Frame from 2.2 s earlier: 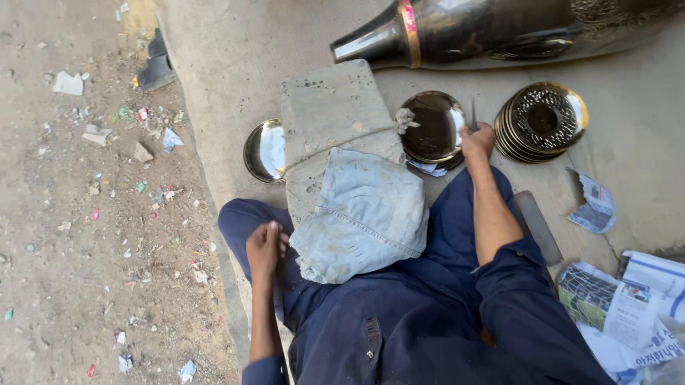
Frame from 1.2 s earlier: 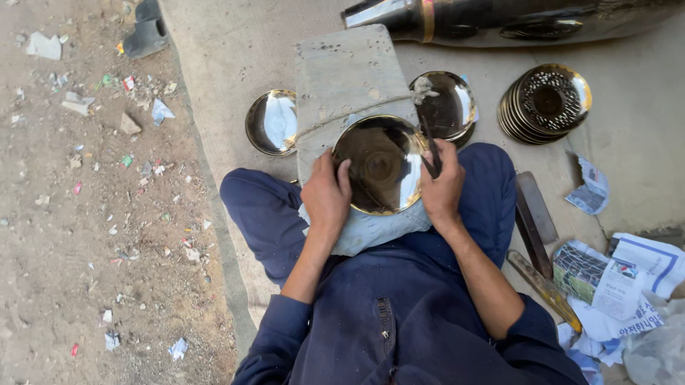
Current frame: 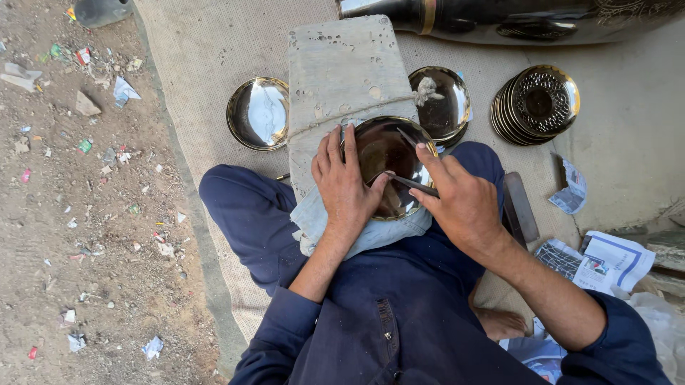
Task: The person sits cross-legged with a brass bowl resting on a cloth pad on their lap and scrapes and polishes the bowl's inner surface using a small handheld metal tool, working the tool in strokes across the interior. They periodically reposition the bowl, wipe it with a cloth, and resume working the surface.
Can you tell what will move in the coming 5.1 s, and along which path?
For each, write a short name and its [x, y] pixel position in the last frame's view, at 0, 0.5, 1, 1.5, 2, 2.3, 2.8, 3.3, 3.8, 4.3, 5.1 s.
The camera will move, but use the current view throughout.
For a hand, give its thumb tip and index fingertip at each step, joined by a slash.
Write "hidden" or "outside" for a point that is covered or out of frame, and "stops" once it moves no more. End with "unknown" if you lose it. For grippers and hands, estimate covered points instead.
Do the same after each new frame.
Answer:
metal divider scribing tool: [423, 185] [418, 184] [415, 181] [411, 166] [409, 166] [408, 168] [406, 166] [405, 167] [374, 176] [383, 173] [381, 172]
right hand: [412, 196]/[420, 144] [410, 195]/[418, 144] [408, 191]/[417, 142] [408, 177]/[410, 124] [406, 177]/[410, 125] [404, 179]/[410, 127] [404, 177]/[407, 125] [401, 175]/[408, 126] [386, 200]/[368, 170] [407, 211]/[396, 204] [401, 212]/[395, 202]

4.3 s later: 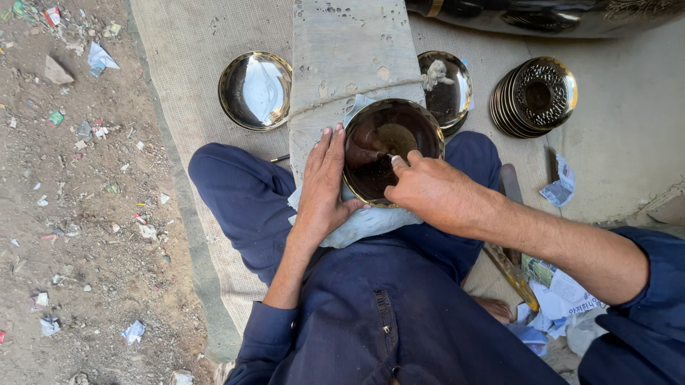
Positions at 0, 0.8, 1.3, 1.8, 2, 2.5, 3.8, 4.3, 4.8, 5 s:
metal divider scribing tool: [393, 159] [390, 158] [361, 150] [359, 150] [370, 126] [387, 145] [388, 136] [385, 139] [380, 121] [402, 117]
left hand: [367, 211]/[341, 128] [369, 219]/[338, 128] [371, 218]/[335, 128] [373, 213]/[340, 125] [372, 210]/[339, 122] [369, 205]/[335, 117] [373, 206]/[338, 118] [388, 171]/[389, 154] [387, 146]/[394, 136] [404, 147]/[402, 133]
right hand: [415, 199]/[405, 192] [409, 200]/[403, 190] [377, 162]/[385, 155] [383, 164]/[381, 153] [399, 149]/[383, 124] [420, 146]/[421, 131] [403, 148]/[421, 139] [387, 130]/[371, 101] [387, 117]/[392, 43] [432, 97]/[442, 21]

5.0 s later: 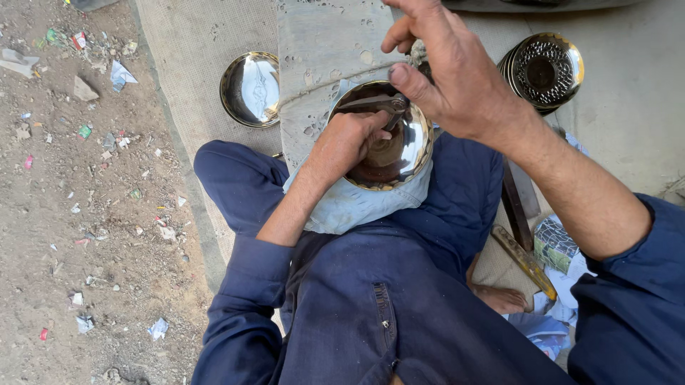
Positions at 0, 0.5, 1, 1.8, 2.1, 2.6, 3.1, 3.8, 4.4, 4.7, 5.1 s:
metal divider scribing tool: [385, 106] [384, 107] [362, 115] [346, 120] [357, 112] [370, 133] [385, 131] [387, 133] [391, 140] [392, 138] [384, 142]
left hand: [389, 136]/[387, 122] [388, 138]/[391, 121] [380, 139]/[383, 128] [372, 145]/[375, 140] [378, 145]/[380, 138] [325, 143]/[313, 132] [326, 136]/[322, 142] [335, 118]/[324, 130] [353, 109]/[338, 114] [340, 130]/[329, 143] [342, 120]/[327, 127]
right hand: [388, 78]/[393, 0] [393, 90]/[399, 15] [355, 81]/[356, 5] [356, 134]/[337, 98] [397, 130]/[368, 101] [391, 118]/[344, 108] [390, 140]/[362, 92] [390, 142]/[369, 90] [395, 143]/[371, 95] [394, 145]/[376, 97] [391, 149]/[366, 100]

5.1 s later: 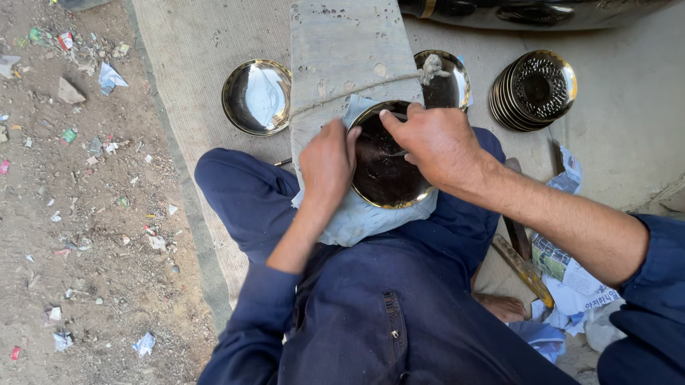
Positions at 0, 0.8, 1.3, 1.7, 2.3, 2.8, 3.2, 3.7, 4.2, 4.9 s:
dark glossy brass bowl: [393, 154] [389, 159] [390, 158] [391, 161] [390, 159] [388, 160] [391, 162] [388, 161] [388, 160] [259, 109]
metal divider scribing tool: [401, 152] [399, 155] [405, 155] [405, 157] [402, 156] [404, 157] [405, 158] [403, 158] [415, 164] [501, 179]
left hand: [357, 129]/[341, 136] [360, 121]/[346, 127] [348, 168]/[339, 186] [353, 134]/[341, 147] [368, 116]/[354, 121] [348, 155]/[335, 169] [349, 139]/[336, 152] [363, 118]/[347, 126] [345, 168]/[338, 186] [232, 148]/[252, 167]
right hand: [408, 159]/[385, 110] [403, 161]/[383, 113] [407, 162]/[393, 111] [406, 163]/[395, 112] [404, 159]/[391, 117] [406, 164]/[393, 111] [406, 163]/[397, 114] [404, 164]/[396, 113] [410, 171]/[423, 119] [490, 178]/[491, 175]

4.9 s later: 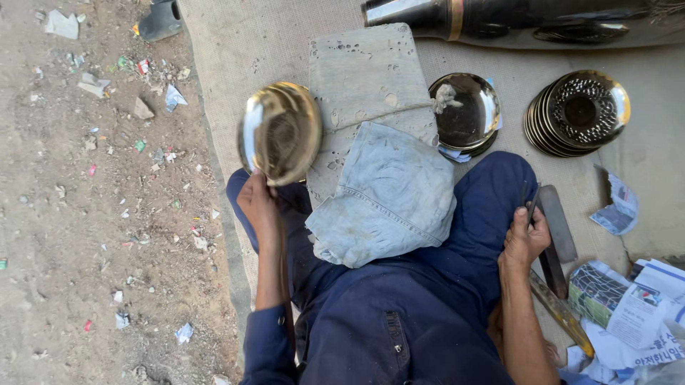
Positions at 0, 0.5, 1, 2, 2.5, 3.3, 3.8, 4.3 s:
dark glossy brass bowl: [280, 134] [291, 116] stops
dark glossy brass bowl: [463, 110] [463, 110] [468, 110] [467, 113] [471, 124] [565, 112] [401, 182] [394, 185]
metal divider scribing tool: [532, 209] [526, 209] [530, 210] [527, 211] [527, 212] [534, 207] [535, 201] [467, 260]
left hand: [255, 169]/[271, 187] [279, 134]/[288, 148] [527, 116]/[518, 102] [473, 53]/[477, 55] [480, 82]/[480, 77] [558, 65]/[540, 68] [362, 159]/[353, 154] [450, 266]/[469, 226]
right hand: [518, 207]/[522, 203] [516, 208]/[522, 205] [521, 213]/[526, 206] [518, 215]/[524, 206] [516, 215]/[525, 206] [526, 213]/[528, 206] [531, 209]/[527, 209] [432, 270]/[457, 247]

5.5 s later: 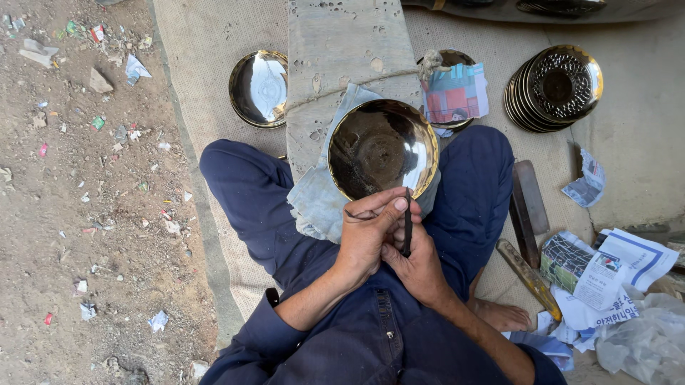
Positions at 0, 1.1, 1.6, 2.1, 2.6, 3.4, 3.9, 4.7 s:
metal divider scribing tool: [408, 227] [456, 207] [413, 174] [408, 172] [408, 157] [407, 156] [379, 170] [385, 164]
left hand: [401, 201]/[408, 189] [371, 177]/[338, 136] [388, 166]/[341, 109] [387, 168]/[342, 109] [383, 164]/[342, 111] [384, 164]/[344, 112] [353, 213]/[329, 125] [353, 218]/[327, 128]
right hand: [379, 245]/[383, 224] [422, 217]/[466, 173] [408, 184]/[418, 135] [403, 186]/[411, 134] [405, 167]/[409, 112] [405, 164]/[409, 111] [394, 190]/[372, 161] [404, 206]/[381, 189]

